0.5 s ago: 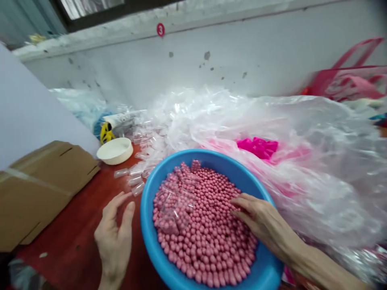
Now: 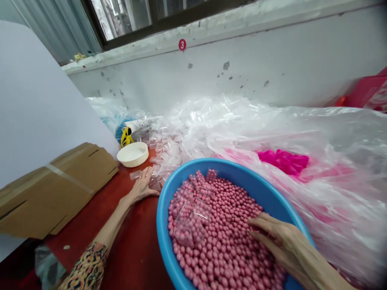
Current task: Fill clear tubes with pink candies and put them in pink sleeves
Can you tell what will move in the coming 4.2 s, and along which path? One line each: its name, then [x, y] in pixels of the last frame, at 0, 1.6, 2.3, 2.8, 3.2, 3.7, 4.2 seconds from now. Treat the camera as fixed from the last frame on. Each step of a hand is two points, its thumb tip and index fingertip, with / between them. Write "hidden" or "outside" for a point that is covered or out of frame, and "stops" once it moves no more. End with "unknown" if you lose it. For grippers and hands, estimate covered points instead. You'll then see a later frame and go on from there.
bunch of clear tubes: [155, 176] [162, 159] [237, 186] [238, 205] stops
left hand: [159, 191]/[154, 168] [161, 152]/[159, 147] [244, 200]/[238, 178] [230, 209]/[227, 215] [232, 274]/outside [230, 259]/[229, 256] [227, 257]/[234, 268]
right hand: [250, 226]/[247, 232] [157, 166]/[159, 156] [251, 202]/[241, 180] [285, 248]/[265, 242] [253, 259]/[254, 276] [259, 265]/[258, 268] unknown

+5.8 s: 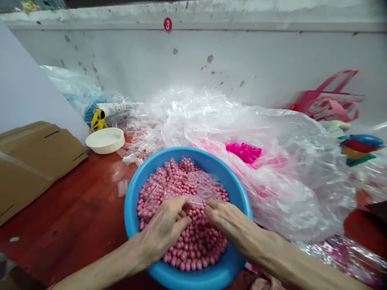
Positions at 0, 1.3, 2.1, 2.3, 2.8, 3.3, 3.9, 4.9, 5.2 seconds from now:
clear plastic tube: [184, 213] hidden hidden hidden hidden hidden hidden [179, 227] [178, 223]
clear plastic tube: [204, 206] [204, 162] [187, 163] [196, 164] [199, 186] hidden hidden hidden hidden
clear plastic tube: hidden hidden hidden hidden hidden hidden hidden [187, 223] [190, 213]
left hand: [189, 217]/[194, 215] [172, 244]/[193, 224] unknown
right hand: [210, 221]/[202, 224] [201, 165]/[202, 166] [187, 164]/[188, 164] [193, 168]/[194, 170] [198, 186]/[199, 189] unknown

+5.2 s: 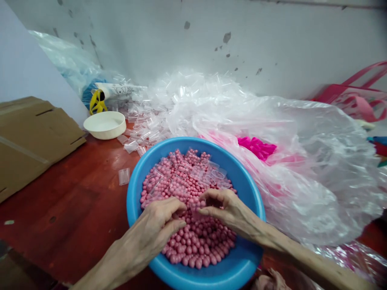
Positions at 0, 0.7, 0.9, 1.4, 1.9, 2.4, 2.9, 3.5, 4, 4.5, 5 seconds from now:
clear plastic tube: [181, 215] [177, 210] [157, 201] [159, 204] [159, 204] hidden hidden hidden hidden hidden hidden
clear plastic tube: [197, 209] [195, 202] [185, 200] [170, 204] [174, 203] hidden hidden hidden hidden hidden hidden
clear plastic tube: [124, 176] [124, 176] [124, 176] [124, 176] [124, 171] [178, 224] hidden hidden hidden hidden hidden
clear plastic tube: hidden hidden hidden hidden [213, 204] [184, 225] [187, 222] [190, 219] [191, 223] [187, 230] [186, 235]
left hand: [180, 219]/[187, 218] [177, 210]/[183, 210] [151, 195]/[157, 190] [108, 193]/[109, 189] [128, 176]/[133, 176] [172, 227]/[173, 239] [177, 220]/[195, 203] [155, 179]/[153, 186] [163, 179]/[159, 182] [156, 177]/[152, 183] [155, 175]/[152, 182]
right hand: [199, 208]/[200, 209] [202, 198]/[202, 200] [187, 206]/[189, 207] [171, 208]/[176, 215] [220, 192]/[226, 202] [186, 232]/[181, 229] [213, 233]/[192, 224] [190, 220]/[199, 226] [192, 228]/[202, 232] [192, 230]/[195, 239] [192, 234]/[196, 244]

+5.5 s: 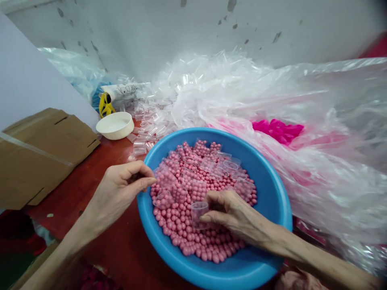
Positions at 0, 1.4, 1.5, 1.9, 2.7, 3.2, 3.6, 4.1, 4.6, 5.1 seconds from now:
clear plastic tube: [200, 214] [207, 218] [207, 218] [198, 219] [194, 216] [191, 201] hidden hidden hidden hidden
clear plastic tube: [163, 179] [170, 210] [171, 211] [161, 210] [159, 210] [167, 210] [159, 204] [155, 203] [173, 218] hidden
left hand: [157, 178]/[154, 185] [160, 215]/[161, 225] [159, 216]/[160, 226] [149, 218]/[150, 227] [148, 219]/[149, 227] [155, 217]/[157, 226] [150, 213]/[149, 220] [145, 213]/[144, 217] [161, 226]/[166, 235] [193, 218]/[207, 211]
right hand: [199, 215]/[214, 219] [213, 235]/[223, 228] [213, 237]/[223, 230] [198, 238]/[218, 227] [190, 236]/[204, 232] [193, 220]/[188, 224] [206, 179]/[217, 188] [204, 193]/[205, 198] [218, 205]/[203, 185] [237, 225]/[221, 223]

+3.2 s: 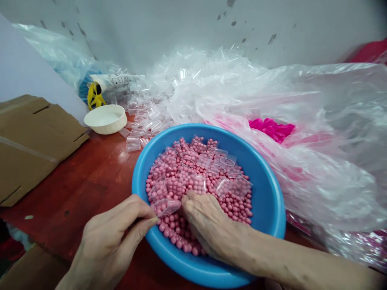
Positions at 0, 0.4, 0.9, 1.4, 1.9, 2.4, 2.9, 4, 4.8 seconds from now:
clear plastic tube: [166, 208] [157, 202] [153, 200] [173, 215] hidden hidden hidden hidden hidden
clear plastic tube: hidden hidden hidden hidden [225, 192] [218, 203] [211, 217] [205, 183] [200, 190]
left hand: [153, 215]/[155, 225] [148, 212]/[147, 219] [142, 211]/[141, 216] [161, 225]/[166, 234] [192, 215]/[206, 208] [189, 194]/[191, 200] [192, 192]/[192, 197] [188, 190]/[195, 191] [187, 194]/[196, 187]
right hand: [190, 217]/[185, 221] [204, 176]/[214, 184] [201, 189]/[203, 194] [218, 201]/[204, 181] [235, 220]/[219, 218] [202, 223]/[203, 232] [208, 226]/[208, 218] [207, 178]/[205, 184] [204, 190]/[201, 192]

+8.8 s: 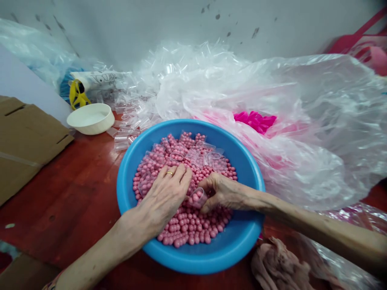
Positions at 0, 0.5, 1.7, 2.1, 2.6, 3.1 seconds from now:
clear plastic tube: [197, 197] [200, 197] [192, 173] [193, 174] stops
left hand: [177, 186]/[191, 171] [176, 187]/[192, 172] [183, 189]/[189, 166] [186, 192]/[192, 170] [186, 195]/[191, 179] [184, 194]/[191, 177]
right hand: [202, 217]/[209, 207] [206, 217]/[216, 210] [192, 168]/[194, 176] [193, 171]/[197, 180] [196, 173]/[202, 178] [197, 173]/[202, 180]

